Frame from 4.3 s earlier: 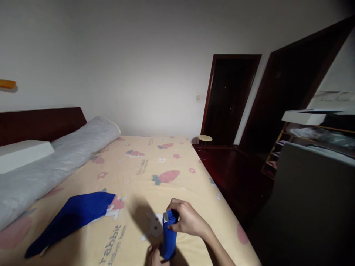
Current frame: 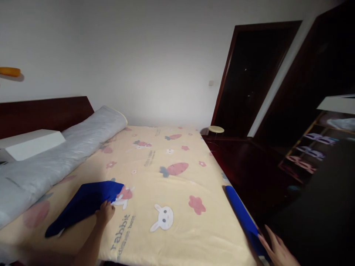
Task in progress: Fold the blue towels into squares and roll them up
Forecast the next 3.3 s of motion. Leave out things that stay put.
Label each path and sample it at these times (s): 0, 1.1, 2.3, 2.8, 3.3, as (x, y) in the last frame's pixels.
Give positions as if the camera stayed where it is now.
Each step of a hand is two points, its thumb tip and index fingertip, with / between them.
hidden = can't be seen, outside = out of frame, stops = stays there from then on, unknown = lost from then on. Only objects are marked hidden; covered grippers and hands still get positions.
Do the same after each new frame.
blue towel: (86, 202) (198, 233) (190, 239) (187, 226) (182, 212)
left hand: (113, 206)/(115, 203) (182, 207)/(183, 200) (176, 208)/(172, 215) (146, 196)/(150, 195) (114, 181)/(117, 183)
right hand: (262, 237)/(262, 223) (193, 205)/(192, 207) (194, 211)/(194, 212) (214, 222)/(211, 216) (234, 207)/(233, 205)

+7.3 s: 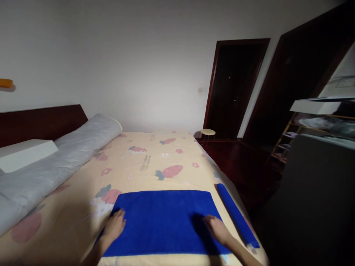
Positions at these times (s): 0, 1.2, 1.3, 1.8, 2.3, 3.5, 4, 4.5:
right hand: (205, 220)/(201, 223) (205, 227)/(213, 219) (197, 225)/(203, 216) (168, 227)/(166, 215) (205, 220)/(209, 211) (186, 215)/(188, 206) (180, 208)/(180, 200) (186, 205)/(187, 197)

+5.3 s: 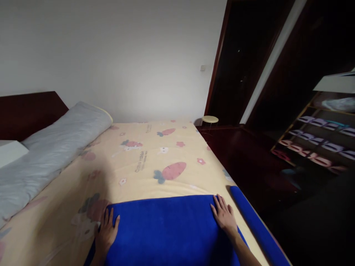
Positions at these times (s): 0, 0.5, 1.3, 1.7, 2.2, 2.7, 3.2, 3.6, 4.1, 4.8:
left hand: (117, 218)/(112, 209) (123, 213)/(121, 203) (126, 213)/(122, 204) (126, 213)/(122, 204) (130, 209)/(127, 200) (138, 210)/(135, 200) (121, 209)/(117, 199) (164, 213)/(166, 201) (121, 213)/(114, 206) (158, 230)/(155, 215)
right hand: (213, 206)/(215, 196) (214, 202)/(214, 196) (223, 203)/(217, 195) (220, 198)/(214, 193) (206, 206)/(201, 193) (197, 205)/(199, 195) (205, 201)/(209, 192) (167, 213)/(166, 202) (212, 207)/(215, 198) (186, 228)/(187, 213)

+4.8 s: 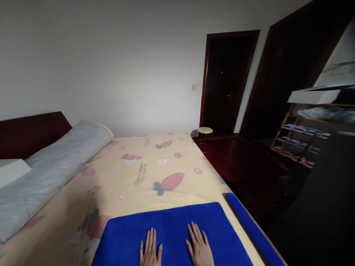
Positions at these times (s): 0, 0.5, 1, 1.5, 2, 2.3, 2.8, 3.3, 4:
left hand: (158, 244)/(155, 229) outside/(117, 252) outside/(131, 248) outside/(117, 261) unknown
right hand: (185, 239)/(187, 225) (227, 254)/(231, 237) (192, 256)/(192, 236) (212, 257)/(214, 239) (215, 252)/(220, 237) (178, 259)/(176, 240) (209, 258)/(213, 241) (188, 254)/(190, 236) (203, 236)/(206, 223)

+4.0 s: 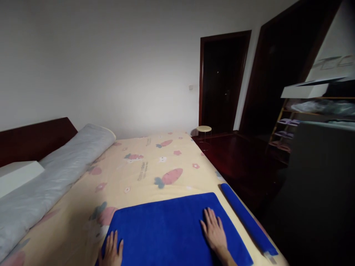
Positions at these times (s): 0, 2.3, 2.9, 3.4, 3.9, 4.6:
blue towel: (169, 231) (172, 222) (165, 211) (156, 212) (148, 253) (152, 228)
right hand: (199, 221)/(203, 210) (157, 205)/(156, 200) unknown

